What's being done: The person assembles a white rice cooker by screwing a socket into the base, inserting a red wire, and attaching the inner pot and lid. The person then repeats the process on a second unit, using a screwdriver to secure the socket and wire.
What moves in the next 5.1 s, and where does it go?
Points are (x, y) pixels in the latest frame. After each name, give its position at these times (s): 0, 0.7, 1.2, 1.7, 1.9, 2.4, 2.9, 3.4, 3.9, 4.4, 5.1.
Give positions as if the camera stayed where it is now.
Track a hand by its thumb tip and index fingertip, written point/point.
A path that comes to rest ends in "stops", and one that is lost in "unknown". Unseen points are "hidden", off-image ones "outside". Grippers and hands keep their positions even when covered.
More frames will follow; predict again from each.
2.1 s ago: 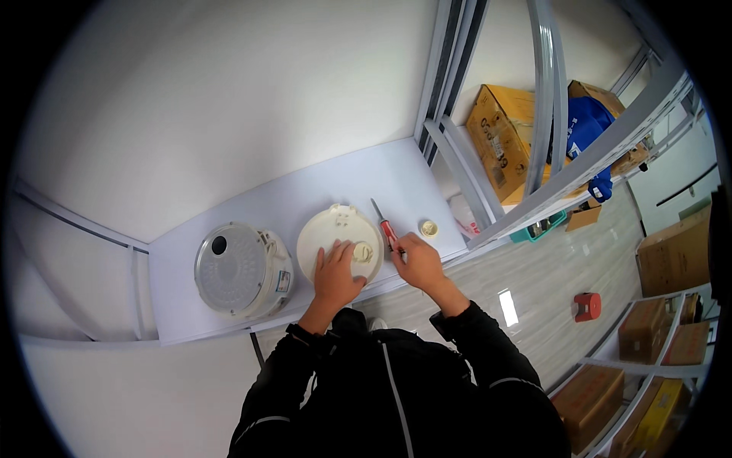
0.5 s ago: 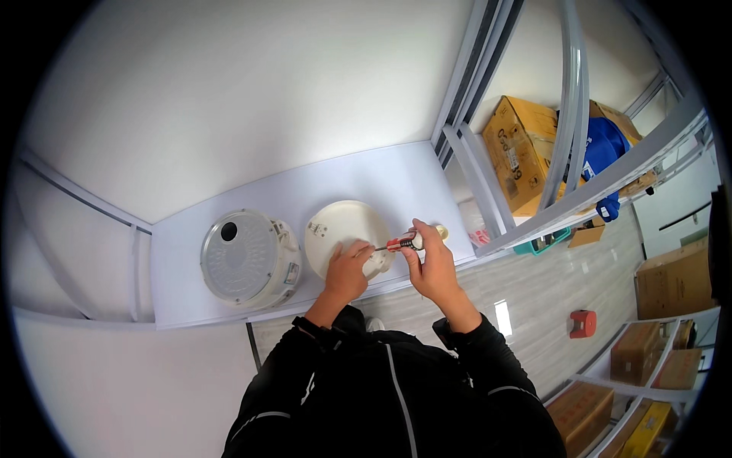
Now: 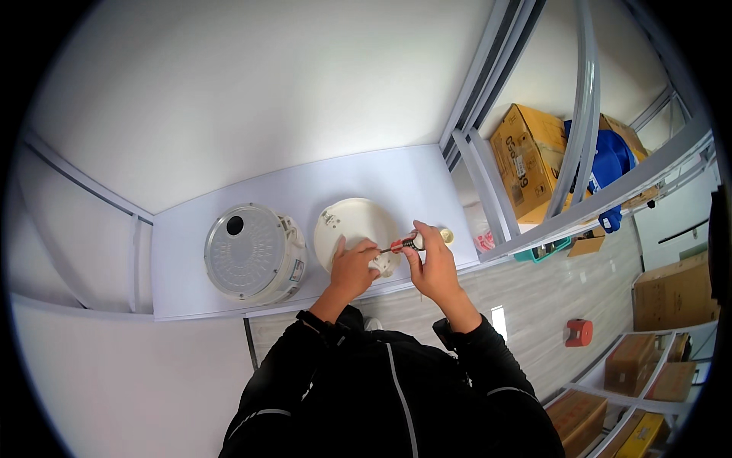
left hand: (376, 273)/(378, 255) (374, 273)/(379, 254) (375, 274)/(379, 255) (374, 273)/(379, 255) (374, 273)/(379, 256) (374, 273)/(379, 255) (376, 273)/(380, 255) (375, 274)/(380, 255) (373, 273)/(380, 256) (378, 259)/(379, 252) (380, 253)/(377, 247)
right hand: (404, 248)/(415, 222) (398, 249)/(415, 225) (398, 248)/(414, 224) (393, 255)/(395, 228) (397, 251)/(401, 226) (403, 255)/(401, 231) (402, 256)/(397, 230) (397, 258)/(397, 236) (406, 257)/(406, 233) (399, 256)/(397, 229) (415, 239)/(428, 208)

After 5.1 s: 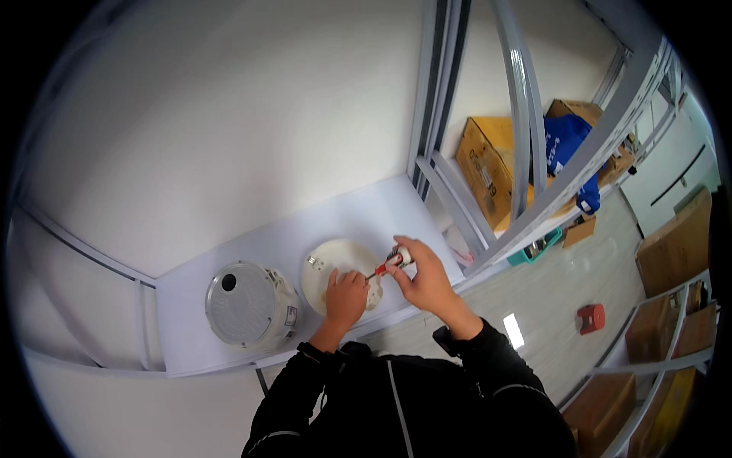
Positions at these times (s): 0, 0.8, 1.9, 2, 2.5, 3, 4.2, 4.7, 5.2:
red and black handled screwdriver: (388, 266) (458, 273) (374, 283) (375, 283) (376, 284) (373, 288) (379, 289) (371, 291) (369, 294)
left hand: (368, 287)/(364, 283) (404, 282)/(407, 275) (364, 299)/(364, 293) stops
right hand: (391, 269)/(397, 239) (460, 278)/(476, 255) (378, 289)/(377, 265) (378, 289)/(377, 265) (378, 292)/(380, 269) (376, 295)/(374, 273) (387, 301)/(383, 273) (378, 299)/(371, 275) (368, 303)/(364, 284)

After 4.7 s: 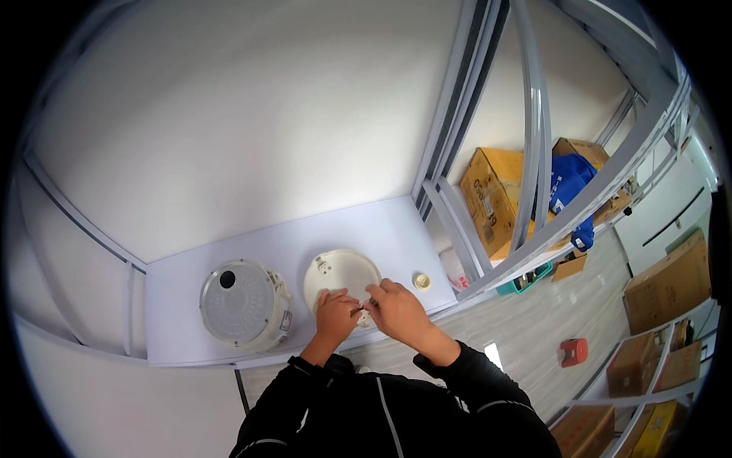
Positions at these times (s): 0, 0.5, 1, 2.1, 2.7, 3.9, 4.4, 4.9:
red and black handled screwdriver: (368, 305) (367, 307) (367, 300) (408, 272) (455, 297) (411, 288) (389, 298) (368, 298)
left hand: (359, 313)/(358, 310) (359, 312)/(359, 310) (359, 311)/(359, 307) (372, 302)/(370, 300) (399, 298)/(401, 294) (358, 307)/(354, 292) (359, 316)/(352, 298) (364, 326)/(357, 304)
right hand: (374, 314)/(369, 290) (365, 316)/(363, 297) (369, 310)/(366, 280) (407, 279)/(422, 250) (450, 304)/(468, 282) (408, 295)/(421, 270) (386, 306)/(397, 280) (366, 304)/(373, 279)

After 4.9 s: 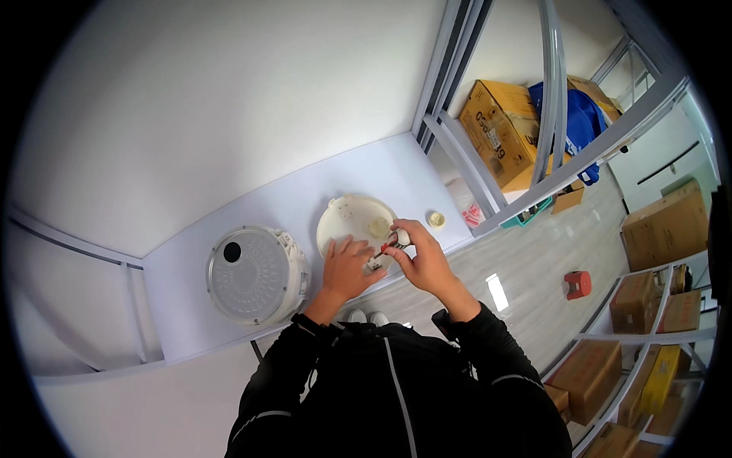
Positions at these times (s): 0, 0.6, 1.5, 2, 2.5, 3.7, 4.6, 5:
left hand: (384, 273)/(372, 251) (385, 273)/(377, 253) (386, 273)/(377, 253) (384, 275)/(374, 255) (382, 268)/(377, 257) (375, 260)/(374, 250) stops
right hand: (388, 251)/(393, 223) (381, 252)/(395, 230) (387, 241)/(383, 214) (382, 240)/(377, 212) (375, 240)/(378, 212) (375, 245)/(370, 212) (369, 252)/(370, 214) (372, 250)/(370, 218)

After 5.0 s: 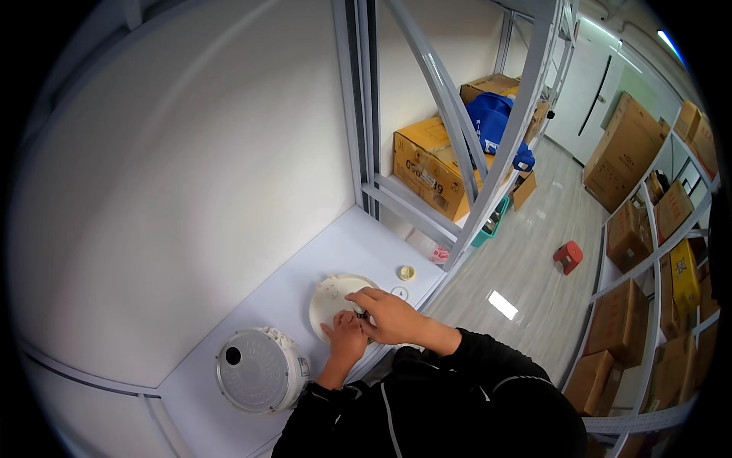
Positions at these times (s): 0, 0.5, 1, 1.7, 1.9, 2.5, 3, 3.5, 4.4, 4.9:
red and black handled screwdriver: (361, 316) (359, 318) (363, 313) (366, 309) (368, 308) (366, 312) (368, 313) (370, 312) (371, 297) (399, 269)
left hand: (366, 329)/(361, 323) (368, 330)/(361, 320) (368, 326)/(361, 315) (369, 327)/(362, 318) (369, 328)/(362, 320) (374, 328)/(364, 320) (373, 328)/(363, 317) (371, 327)/(364, 321) (365, 327)/(358, 324) (377, 317)/(372, 316)
right hand: (359, 322)/(346, 296) (357, 327)/(348, 302) (362, 321)/(355, 296) (362, 315)/(353, 294) (367, 313)/(358, 293) (368, 320)/(353, 300) (365, 321)/(358, 296) (366, 320)/(361, 294) (372, 300)/(370, 273) (404, 270)/(407, 241)

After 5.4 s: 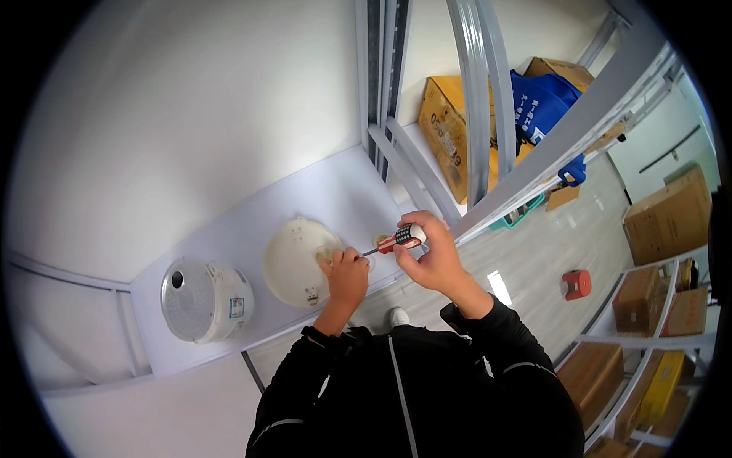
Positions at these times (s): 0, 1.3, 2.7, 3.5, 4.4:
red and black handled screwdriver: (392, 243) (321, 264) (313, 277) (315, 277) (302, 281)
left hand: (365, 266)/(363, 268) (327, 300)/(306, 281) (335, 296)/(318, 282) stops
right hand: (398, 247)/(403, 219) (327, 271)/(319, 247) (319, 283)/(312, 266) (324, 282)/(313, 266) (308, 288)/(290, 268)

